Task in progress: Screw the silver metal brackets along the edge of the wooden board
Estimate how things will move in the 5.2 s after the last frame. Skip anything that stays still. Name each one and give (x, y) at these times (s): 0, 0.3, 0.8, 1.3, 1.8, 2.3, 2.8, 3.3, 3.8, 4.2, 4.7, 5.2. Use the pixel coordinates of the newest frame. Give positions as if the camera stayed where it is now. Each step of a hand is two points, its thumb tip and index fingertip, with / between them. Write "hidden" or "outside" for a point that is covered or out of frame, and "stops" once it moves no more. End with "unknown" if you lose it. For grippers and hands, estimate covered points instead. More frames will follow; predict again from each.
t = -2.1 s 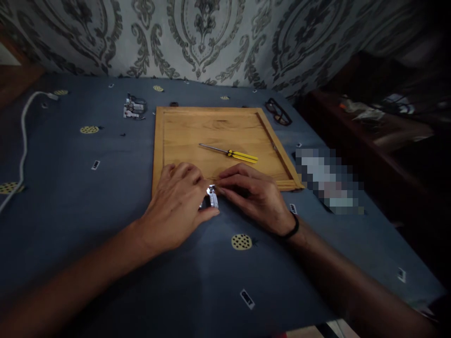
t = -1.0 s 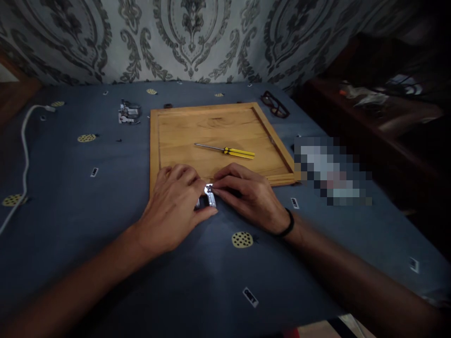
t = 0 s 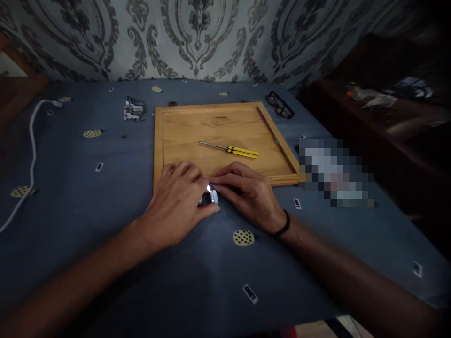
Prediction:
left hand: (216, 205)/(208, 189) (217, 205)/(208, 188) (217, 205)/(209, 189) (217, 205)/(208, 188) (217, 207)/(205, 186) (214, 205)/(204, 188) (212, 203)/(204, 189) (212, 206)/(203, 189) (204, 206)/(193, 192) (205, 206)/(195, 193) (213, 209)/(202, 188) (206, 208)/(197, 192)

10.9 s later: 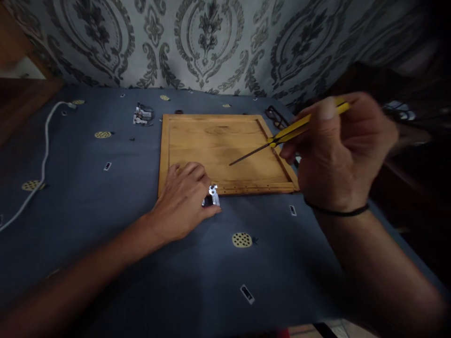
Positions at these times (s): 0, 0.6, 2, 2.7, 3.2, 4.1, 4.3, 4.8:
yellow and black screwdriver: (276, 141) (255, 166) (244, 170) (234, 171) (237, 170) (233, 170) (235, 169) (253, 162)
right hand: (302, 108)/(300, 128) (286, 136)/(276, 151) (275, 147)/(265, 152) (230, 164)/(239, 156) (237, 164)/(240, 153) (228, 168)/(235, 160) (227, 169)/(241, 160) (248, 153)/(268, 154)

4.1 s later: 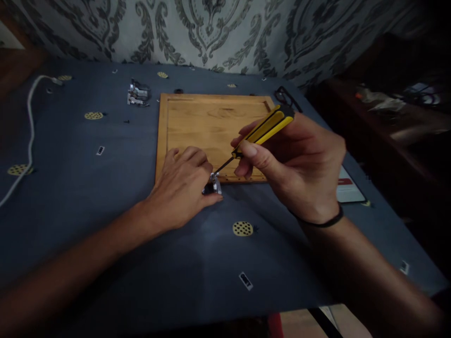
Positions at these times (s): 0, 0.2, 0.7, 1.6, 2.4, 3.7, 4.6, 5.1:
yellow and black screwdriver: (240, 151) (241, 151) (264, 142) (246, 151) (256, 147) (240, 154) (257, 148) (244, 154)
right hand: (234, 149)/(243, 139) (232, 150)/(250, 140) (261, 129)/(284, 131) (240, 141)/(259, 137) (250, 139)/(264, 136) (237, 150)/(243, 141) (254, 137)/(262, 138) (238, 146)/(248, 142)

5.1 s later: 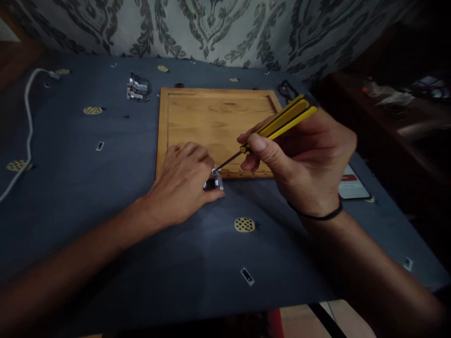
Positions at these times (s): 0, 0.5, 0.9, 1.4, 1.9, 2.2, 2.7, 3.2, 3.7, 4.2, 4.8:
yellow and black screwdriver: (248, 146) (242, 146) (259, 143) (247, 148) (243, 148) (244, 150) (242, 152) (257, 144) (250, 147) (244, 149) (252, 146)
right hand: (242, 138)/(252, 135) (241, 145)/(243, 135) (251, 135)/(263, 134) (239, 140)/(252, 138) (236, 151)/(245, 141) (236, 151)/(247, 135) (233, 154)/(245, 144) (251, 138)/(263, 135) (239, 147)/(256, 137) (241, 149)/(247, 133) (246, 140)/(259, 138)

